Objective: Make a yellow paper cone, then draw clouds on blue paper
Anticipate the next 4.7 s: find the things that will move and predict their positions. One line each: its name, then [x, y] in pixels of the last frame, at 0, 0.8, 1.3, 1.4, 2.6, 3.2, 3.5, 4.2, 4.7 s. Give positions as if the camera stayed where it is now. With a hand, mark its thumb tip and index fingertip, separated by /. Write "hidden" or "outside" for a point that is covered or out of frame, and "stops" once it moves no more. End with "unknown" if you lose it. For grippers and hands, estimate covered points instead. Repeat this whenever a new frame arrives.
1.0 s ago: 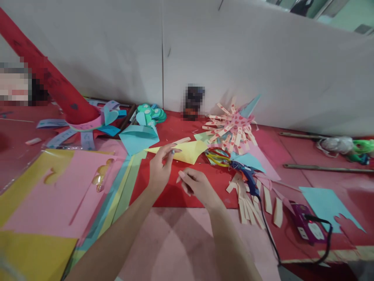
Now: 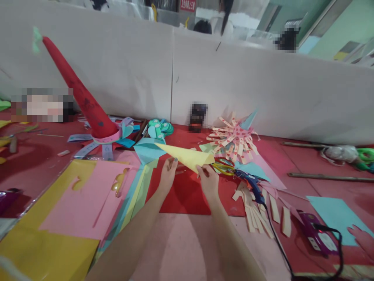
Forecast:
yellow paper cone: [188, 157] [186, 159] [187, 159] [187, 159] [184, 161] [191, 164] [190, 165] [192, 164] [194, 164]
dark blue hot glue gun: [252, 183] [251, 181] [261, 172] [258, 171] stops
left hand: [177, 159]/[177, 158] [179, 156]/[179, 154] [179, 155]/[180, 153] [178, 156]/[179, 153] [180, 157]/[177, 153] [189, 162]/[187, 154] [184, 160]/[181, 157] stops
right hand: [198, 166]/[198, 171] [253, 190]/[255, 191] [263, 182]/[265, 183] [261, 180]/[262, 181] [203, 167]/[199, 174] [197, 170]/[196, 166] [196, 170]/[194, 168] [195, 170]/[195, 164] [193, 171]/[196, 161]

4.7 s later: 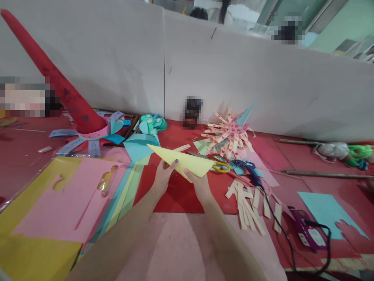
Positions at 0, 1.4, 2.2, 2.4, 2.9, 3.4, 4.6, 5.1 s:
yellow paper cone: [185, 162] [186, 162] [186, 162] [186, 162] [185, 162] [184, 160] [188, 149] [218, 154]
left hand: [177, 160]/[174, 156] [183, 165]/[178, 157] [182, 166]/[178, 157] [183, 165]/[178, 158] [182, 166]/[178, 156] [181, 164]/[176, 154] [161, 155]/[160, 153] [185, 170]/[185, 158]
right hand: [184, 169]/[188, 159] [186, 168]/[190, 160] [186, 169]/[188, 158] [187, 169]/[188, 159] [187, 171]/[189, 160] [190, 168]/[188, 164] [181, 170]/[181, 164] [209, 160]/[210, 159]

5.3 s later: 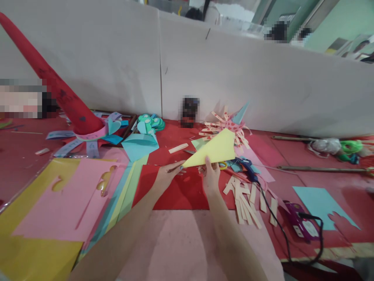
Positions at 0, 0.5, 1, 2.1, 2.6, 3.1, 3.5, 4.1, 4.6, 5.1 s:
yellow paper cone: [215, 150] [203, 140] [193, 135] [198, 138] [190, 134] [175, 127] [189, 129] [205, 138] [205, 136] [201, 135]
left hand: [182, 167]/[184, 161] [183, 167]/[184, 162] [179, 162]/[180, 161] [180, 163]/[179, 161] [177, 161]/[176, 159] [169, 156]/[169, 154] [176, 161]/[176, 157] [186, 168]/[187, 170] [186, 169]/[184, 175] [189, 174]/[186, 178]
right hand: [207, 157]/[208, 156] [188, 158]/[192, 153] [208, 156]/[207, 150] [214, 157]/[206, 160] [180, 173]/[173, 176] [187, 163]/[186, 157] [190, 161]/[191, 152] [192, 159]/[194, 154] [191, 160]/[192, 154] [187, 161]/[187, 159]

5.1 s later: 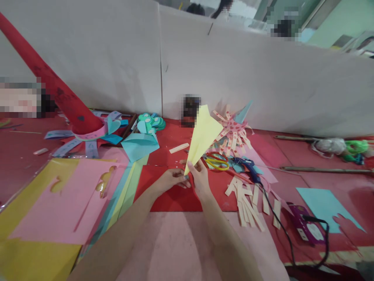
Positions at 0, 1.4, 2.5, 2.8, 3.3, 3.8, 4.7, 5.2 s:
yellow paper cone: [203, 134] [202, 152] [195, 150] [195, 150] [206, 144] [210, 144] [202, 137] [203, 134]
left hand: [190, 175]/[187, 179] [193, 175]/[192, 181] [185, 168]/[188, 175] [186, 167]/[188, 174] [187, 169]/[191, 174] [190, 176]/[190, 177] [186, 170]/[187, 170] [188, 172]/[188, 171]
right hand: [188, 162]/[188, 160] [197, 159]/[196, 156] [186, 163]/[186, 164] [185, 164]/[182, 163] [189, 161]/[187, 156] [196, 159]/[194, 153] [189, 162]/[187, 159] [188, 162]/[187, 158]

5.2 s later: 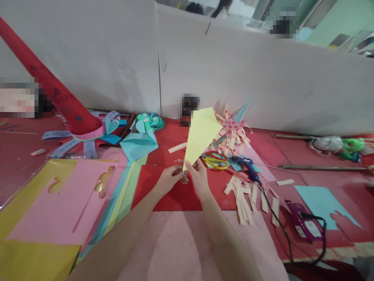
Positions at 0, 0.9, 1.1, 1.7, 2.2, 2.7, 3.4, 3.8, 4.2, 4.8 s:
yellow paper cone: [201, 133] [202, 134] [200, 132] [207, 128] [211, 131] [217, 136] [210, 130] [211, 131] [214, 130] [207, 129]
right hand: [187, 162]/[186, 158] [190, 161]/[190, 156] [188, 161]/[189, 156] [192, 160]/[190, 159] [193, 159]/[192, 154] [192, 160]/[193, 151] [192, 159]/[192, 154] [193, 160]/[193, 155] [192, 159]/[192, 154] [191, 160]/[190, 159]

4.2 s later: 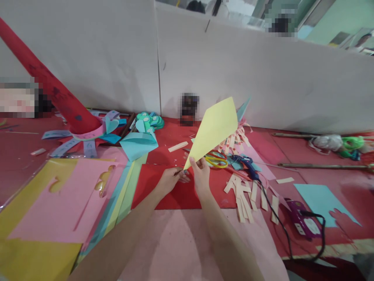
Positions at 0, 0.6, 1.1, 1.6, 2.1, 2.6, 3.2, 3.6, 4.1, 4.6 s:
yellow paper cone: [214, 129] [207, 128] [201, 130] [197, 128] [196, 128] [203, 133] [201, 135] [201, 134] [193, 137] [184, 140]
left hand: [186, 169]/[188, 174] [187, 168]/[188, 173] [184, 166]/[188, 173] [186, 172]/[186, 170] [185, 166]/[186, 171] [186, 166]/[186, 172] [184, 166]/[182, 174] [185, 166]/[185, 171] [178, 161]/[178, 163] [176, 161]/[176, 163]
right hand: [192, 158]/[191, 153] [191, 159]/[190, 158] [189, 160]/[185, 156] [186, 161]/[184, 158] [188, 160]/[180, 158] [187, 160]/[180, 156] [184, 161]/[179, 157] [185, 161]/[182, 158] [185, 161]/[182, 157] [179, 165]/[177, 161]

